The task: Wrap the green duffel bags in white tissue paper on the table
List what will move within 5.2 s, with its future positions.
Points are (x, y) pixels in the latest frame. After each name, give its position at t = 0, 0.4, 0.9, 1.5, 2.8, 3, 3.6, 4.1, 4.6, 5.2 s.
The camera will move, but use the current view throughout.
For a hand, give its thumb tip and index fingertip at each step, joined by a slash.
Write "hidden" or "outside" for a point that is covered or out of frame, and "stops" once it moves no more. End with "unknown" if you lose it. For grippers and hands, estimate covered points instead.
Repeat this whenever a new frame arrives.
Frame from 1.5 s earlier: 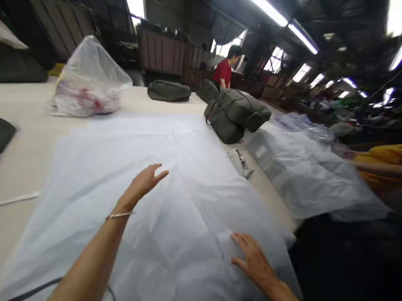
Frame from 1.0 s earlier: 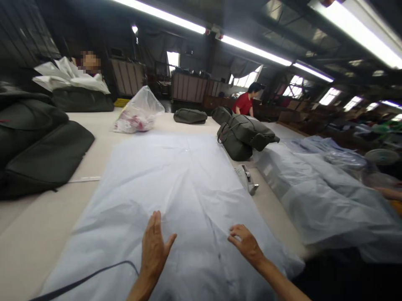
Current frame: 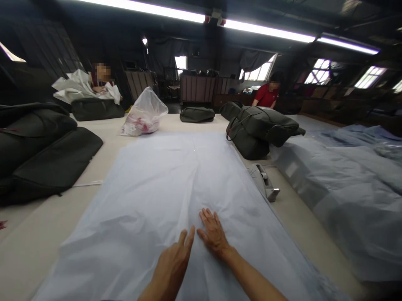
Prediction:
white tissue paper sheet: (185, 209) (188, 207) (190, 206) (191, 202) (191, 197) (191, 200) (191, 196) (192, 200) (191, 205) (190, 204)
left hand: (172, 255)/(192, 230) (202, 237)/(208, 229) (208, 231)/(201, 207) (183, 199)/(179, 186) (196, 204)/(195, 192) (207, 230)/(208, 210) (201, 226)/(205, 209) (203, 229)/(207, 209) (205, 231)/(207, 210) (207, 231)/(208, 210)
right hand: (201, 229)/(199, 212) (202, 231)/(198, 214) (205, 232)/(203, 216) (212, 197)/(214, 186) unknown

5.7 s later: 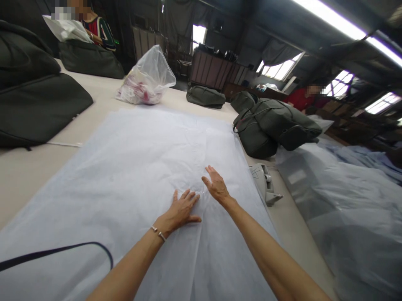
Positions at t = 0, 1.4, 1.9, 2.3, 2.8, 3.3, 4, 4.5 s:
white tissue paper sheet: (182, 188) (175, 180) (176, 198) (179, 210) (176, 216) (176, 231) (172, 224) (168, 230)
left hand: (200, 220)/(201, 197) (182, 196)/(184, 182) (186, 245)/(187, 219) (191, 257)/(190, 221) outside/(191, 280) outside outside outside
right hand: (203, 178)/(205, 170) (191, 194)/(192, 179) (217, 266)/(212, 271) outside outside outside outside outside

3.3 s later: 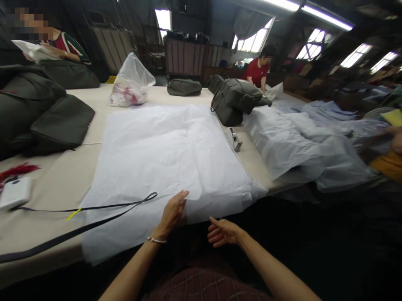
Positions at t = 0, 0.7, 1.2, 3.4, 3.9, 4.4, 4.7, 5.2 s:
left hand: (184, 201)/(189, 193) (185, 219)/(194, 212) (188, 223)/(197, 217) unknown
right hand: (210, 214)/(209, 227) (214, 214)/(216, 218) (203, 201)/(201, 201) (178, 136)/(180, 133) (185, 184)/(183, 172) (187, 177)/(187, 169) (190, 174)/(189, 171) (189, 192)/(188, 175)

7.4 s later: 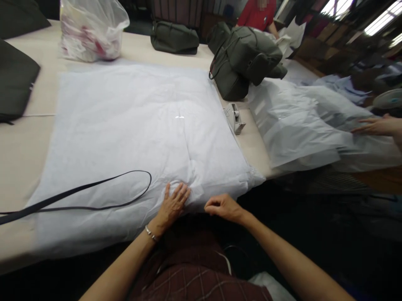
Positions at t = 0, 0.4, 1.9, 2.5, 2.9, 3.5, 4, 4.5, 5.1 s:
left hand: (185, 209)/(191, 191) (184, 208)/(191, 190) (186, 201)/(190, 191) (180, 191)/(186, 190) (179, 187)/(185, 174) (184, 186)/(191, 182) (183, 185)/(191, 177) (184, 184)/(191, 178) (175, 152)/(169, 141)
right hand: (208, 205)/(207, 208) (193, 206)/(194, 208) (189, 192)/(195, 174) (196, 190)/(196, 175) (200, 189)/(196, 175) (204, 186)/(196, 174) (204, 183)/(197, 174) (224, 157)/(216, 155) (209, 130)/(216, 123)

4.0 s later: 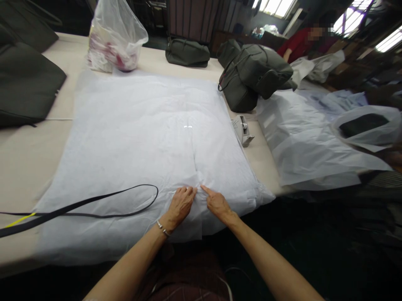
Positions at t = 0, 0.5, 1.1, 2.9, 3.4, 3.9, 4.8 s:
left hand: (188, 197)/(196, 189) (189, 197)/(197, 190) (181, 162)/(176, 150) unknown
right hand: (210, 196)/(202, 186) (232, 171)/(223, 167) (217, 140)/(223, 134) (253, 131)/(252, 134) (252, 131)/(251, 133) (249, 154)/(250, 156) (210, 206)/(214, 200)

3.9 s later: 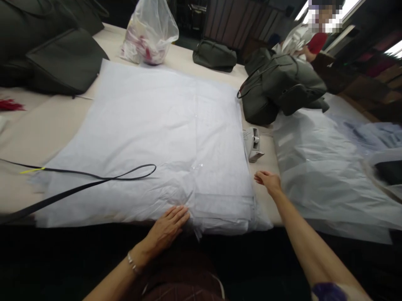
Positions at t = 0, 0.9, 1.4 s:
white tissue paper sheet: (170, 150) (161, 148) (157, 155)
left hand: (176, 224)/(190, 215) (175, 224)/(189, 217) (157, 215)/(163, 201)
right hand: (253, 169)/(254, 173) (196, 214)/(203, 210) (189, 205)/(187, 194)

